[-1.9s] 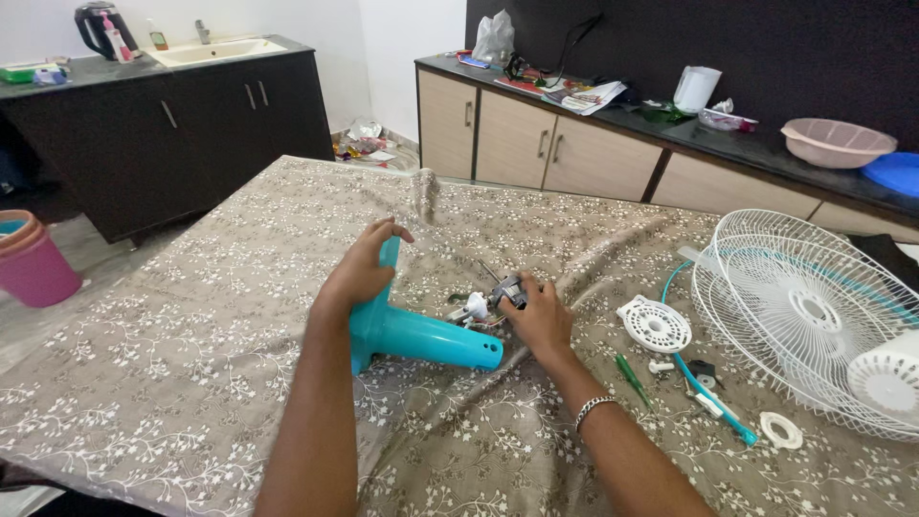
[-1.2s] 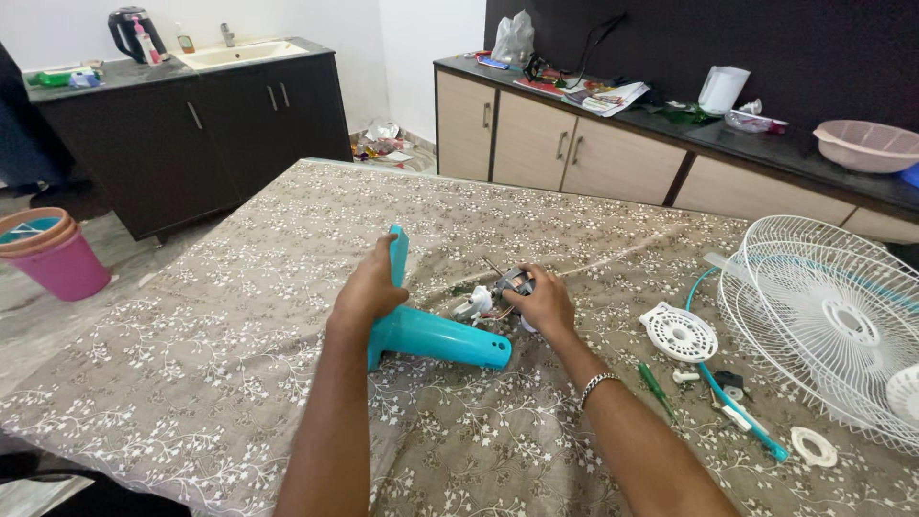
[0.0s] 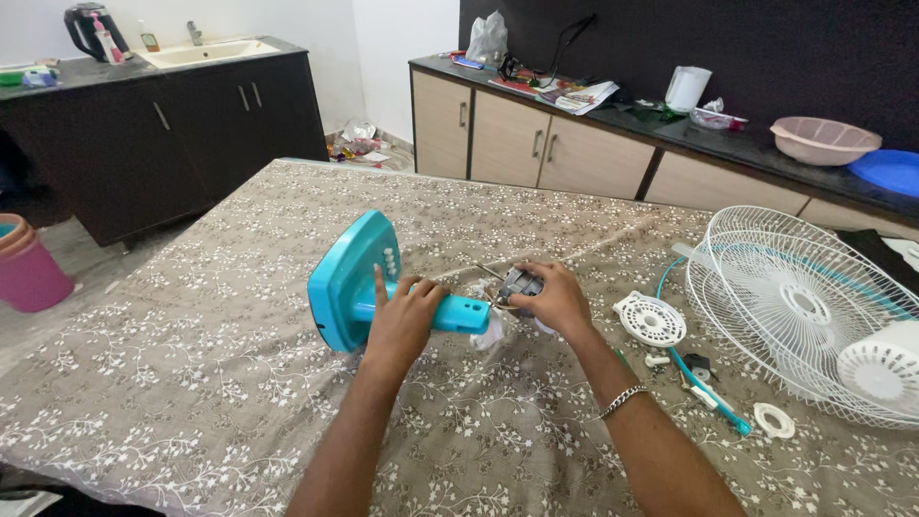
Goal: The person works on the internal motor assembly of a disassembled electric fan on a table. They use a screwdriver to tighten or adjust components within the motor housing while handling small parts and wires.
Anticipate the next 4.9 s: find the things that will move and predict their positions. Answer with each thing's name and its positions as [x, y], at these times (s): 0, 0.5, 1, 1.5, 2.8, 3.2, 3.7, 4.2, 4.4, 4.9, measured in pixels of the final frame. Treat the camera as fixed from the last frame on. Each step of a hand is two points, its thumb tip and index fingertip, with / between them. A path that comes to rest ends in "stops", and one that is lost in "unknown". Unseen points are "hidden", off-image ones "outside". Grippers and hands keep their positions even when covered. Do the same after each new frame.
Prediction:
teal fan base with stand: [376, 294] [381, 284] [373, 297] [382, 297] [388, 292] [397, 293] stops
fan motor with white bracket: [520, 287] [520, 286] [514, 299] [514, 313] [513, 326] [513, 326] [525, 325] [528, 326] [528, 325] [526, 316]
left hand: [425, 308]/[446, 288] [447, 321]/[436, 314] [476, 334]/[476, 319] [498, 376]/[505, 352] [445, 336]/[433, 326] [434, 342]/[397, 354] [529, 361]/[530, 349] [529, 359]/[529, 353] [527, 359]/[528, 352] [528, 346]/[525, 338]
right hand: [511, 302]/[518, 266] [515, 294]/[520, 262] [509, 310]/[502, 278] [512, 329]/[502, 296] [536, 367]/[541, 359] [536, 367]/[536, 356] [546, 361]/[544, 349] [551, 359]/[554, 347] [550, 355]/[551, 343] [544, 340]/[544, 336]

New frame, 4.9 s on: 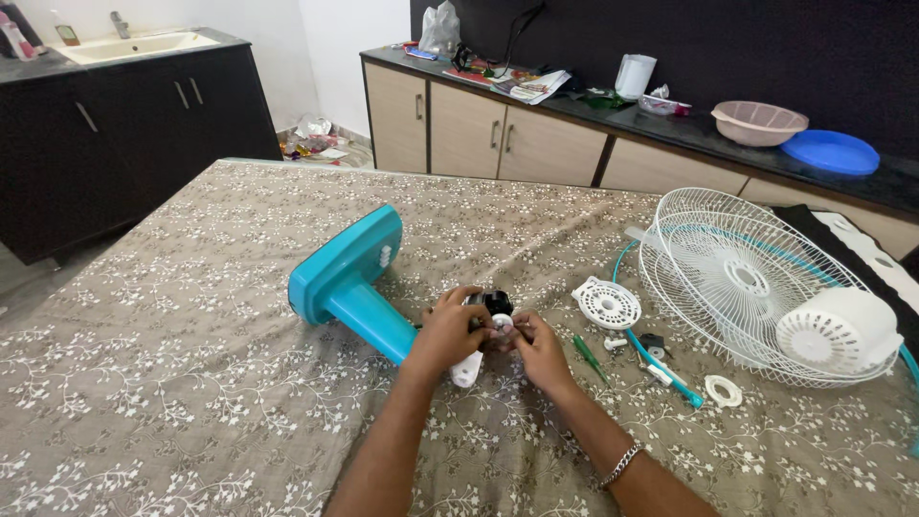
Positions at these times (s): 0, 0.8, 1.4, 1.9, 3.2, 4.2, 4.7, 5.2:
small white plastic knob: [615, 343] [615, 343] [615, 343] [615, 343] [612, 339] [592, 324] stops
left hand: [490, 335]/[487, 327] [495, 336]/[508, 306] [497, 337]/[511, 320] [498, 336]/[507, 317] [498, 331]/[507, 315] stops
right hand: [507, 328]/[507, 324] [511, 333]/[514, 323] [518, 338]/[518, 325] [517, 335]/[517, 322] [627, 339]/[623, 337] [633, 354]/[623, 347] [611, 359]/[611, 352] [613, 345]/[601, 340]

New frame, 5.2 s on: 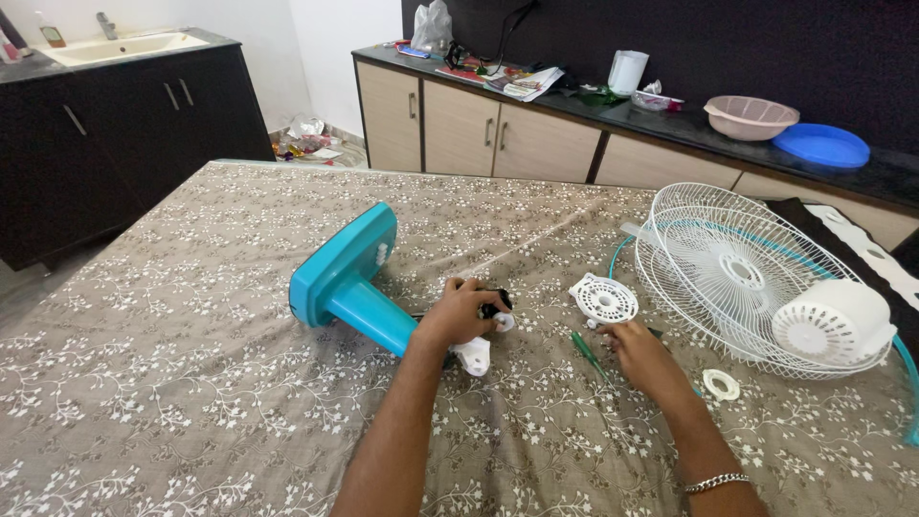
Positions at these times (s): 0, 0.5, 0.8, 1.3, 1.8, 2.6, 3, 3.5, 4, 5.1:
right hand: [614, 343]/[602, 338] [533, 335]/[533, 327] [514, 328]/[508, 323] [508, 326]/[505, 322] [509, 327]/[507, 325] [506, 326]/[508, 322] stops

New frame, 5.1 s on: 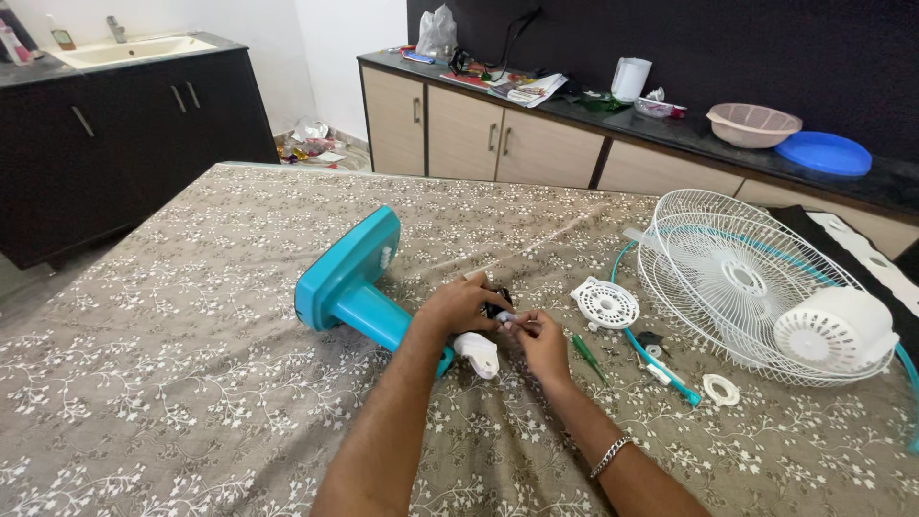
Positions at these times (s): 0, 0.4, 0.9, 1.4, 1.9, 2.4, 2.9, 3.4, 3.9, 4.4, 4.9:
green screwdriver: [586, 355] [586, 355] [581, 348] [537, 339] [528, 348] [524, 349] [515, 341] [527, 349] [526, 342] [513, 347] [523, 357]
right hand: [511, 326]/[517, 323] [526, 317]/[530, 318] [580, 363]/[589, 348] [527, 343]/[535, 332] [518, 351]/[528, 339] [515, 352]/[523, 337] [515, 361]/[507, 340] [516, 354]/[538, 353] [527, 343]/[535, 343] [517, 346]/[507, 352] [526, 345]/[512, 353]

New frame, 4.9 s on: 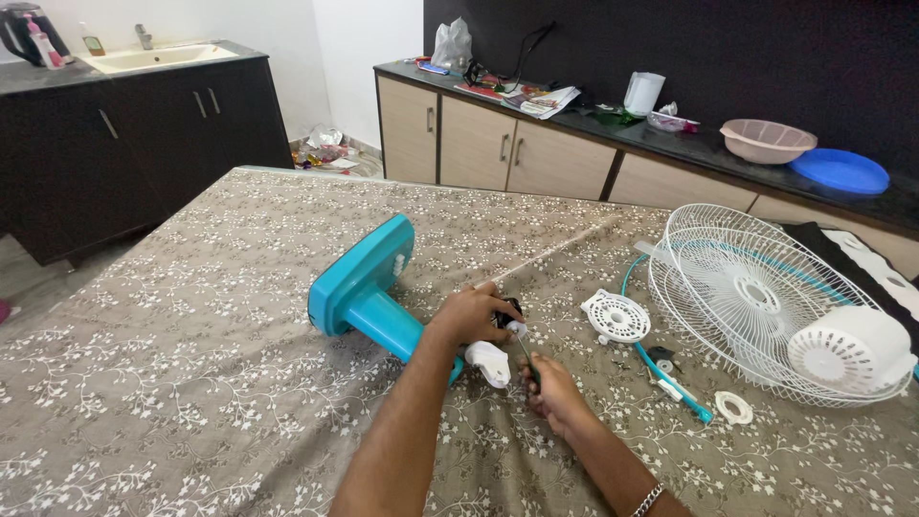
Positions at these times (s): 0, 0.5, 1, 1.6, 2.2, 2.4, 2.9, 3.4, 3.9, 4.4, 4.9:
green screwdriver: [531, 368] [525, 356] [520, 353] [526, 363] [522, 356] [519, 353] [519, 356] [516, 346] [520, 354] [536, 364] [523, 344]
left hand: [504, 340]/[518, 318] [503, 345]/[520, 322] [499, 344]/[513, 322] [499, 360]/[513, 328] [497, 349]/[512, 326] [496, 348]/[512, 326] [500, 345]/[514, 323] [499, 345]/[515, 313] [500, 343]/[505, 300] stops
right hand: [534, 356]/[520, 363] [526, 356]/[518, 362] [523, 358]/[516, 370] [518, 360]/[515, 358] [519, 354]/[518, 353] [522, 357]/[530, 358] [520, 349]/[512, 353] [517, 353]/[526, 354] [518, 343]/[517, 360] stops

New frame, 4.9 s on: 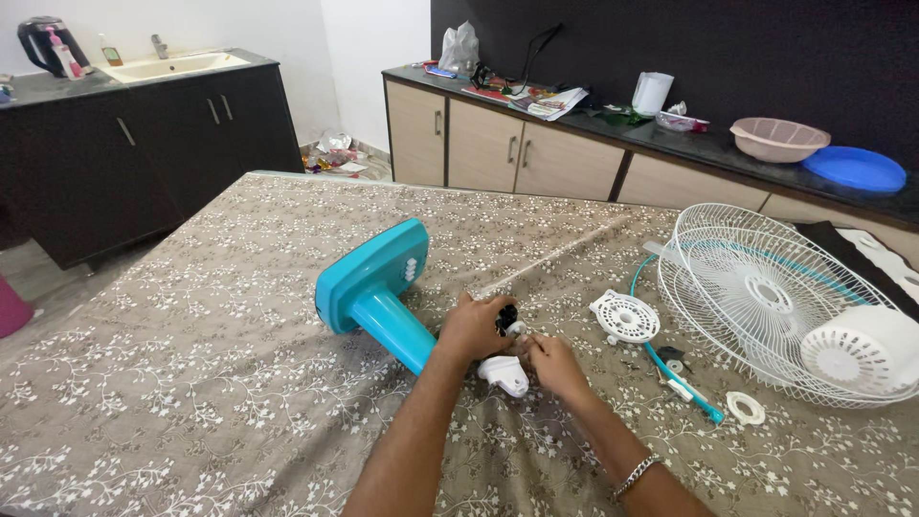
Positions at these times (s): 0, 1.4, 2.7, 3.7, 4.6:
teal fan base with stand: [376, 300] [376, 300] [403, 270] [457, 236] [513, 230]
fan motor with white bracket: [503, 319] [488, 331] [496, 343] [515, 349] [510, 342]
green screwdriver: [531, 342] hidden [592, 371] hidden hidden
left hand: [512, 341]/[513, 301] [471, 301]/[451, 277] [526, 379]/[477, 310] [500, 395]/[532, 320] [502, 386]/[507, 320]
right hand: [526, 340]/[518, 351] [558, 347]/[573, 331] [527, 328]/[516, 331] [528, 354]/[532, 336] [551, 356]/[552, 353]

